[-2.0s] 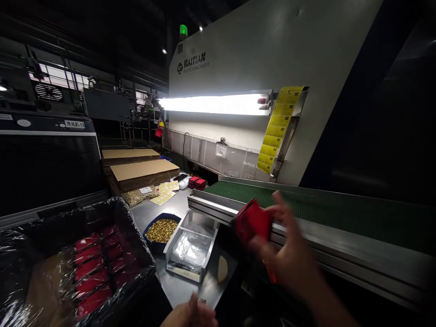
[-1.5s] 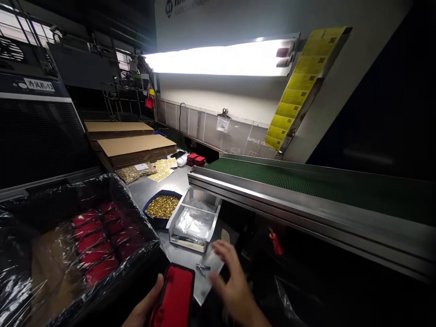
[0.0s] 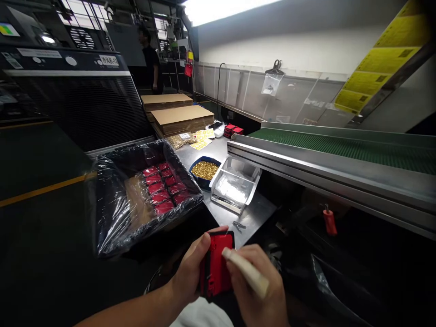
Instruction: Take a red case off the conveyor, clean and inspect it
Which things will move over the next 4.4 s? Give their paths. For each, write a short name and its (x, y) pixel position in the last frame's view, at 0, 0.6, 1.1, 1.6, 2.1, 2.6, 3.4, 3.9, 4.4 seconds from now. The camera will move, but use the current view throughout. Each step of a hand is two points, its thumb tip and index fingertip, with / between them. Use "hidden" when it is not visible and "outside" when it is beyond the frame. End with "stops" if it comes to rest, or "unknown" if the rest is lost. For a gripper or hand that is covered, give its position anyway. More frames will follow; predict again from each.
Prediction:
red and black plastic case: (218, 263) (218, 256) (208, 266) (214, 254) (211, 265) (210, 261) (207, 254) (205, 255) (201, 260)
beige half-round sponge: (247, 271) (283, 253) (256, 214) stops
left hand: (208, 233)/(224, 230) (203, 224)/(227, 227) (187, 231)/(221, 232) (219, 311)/(227, 232) outside/(226, 238) (202, 315)/(224, 240) (183, 239)/(209, 219) (197, 224)/(204, 225) (195, 217)/(198, 228)
right hand: (228, 273)/(225, 267) (263, 244)/(266, 242) (257, 209)/(263, 210) (223, 258)/(226, 231) (230, 257)/(226, 243) (243, 242)/(232, 243) (196, 296)/(229, 240) (214, 285)/(232, 242) (216, 285)/(227, 243)

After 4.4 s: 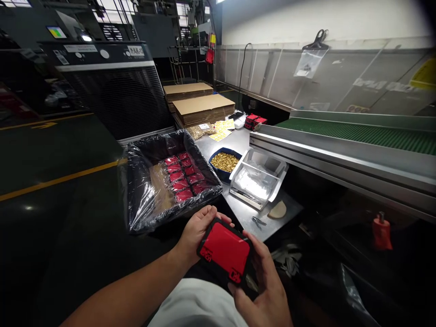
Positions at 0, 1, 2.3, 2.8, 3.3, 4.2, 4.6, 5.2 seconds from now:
red and black plastic case: (224, 251) (220, 242) (225, 268) (228, 275) (230, 278) (253, 272) (257, 278) (253, 280)
small metal clippers: (259, 222) (262, 226) (227, 241) (230, 243) (231, 243) (285, 249) (282, 250) (290, 250)
left hand: (218, 207)/(220, 219) (198, 207)/(226, 213) (219, 218)/(238, 236) (221, 219)/(237, 249) (225, 220)/(244, 256) (241, 253)/(244, 243) (250, 277)/(257, 251) (267, 320)/(252, 267)
right hand: (238, 278)/(251, 238) (259, 228)/(262, 225) (235, 252)/(228, 248) (238, 253)/(232, 236) (244, 254)/(236, 239) (290, 243)/(273, 247) (287, 242)/(271, 247) (292, 244)/(280, 247)

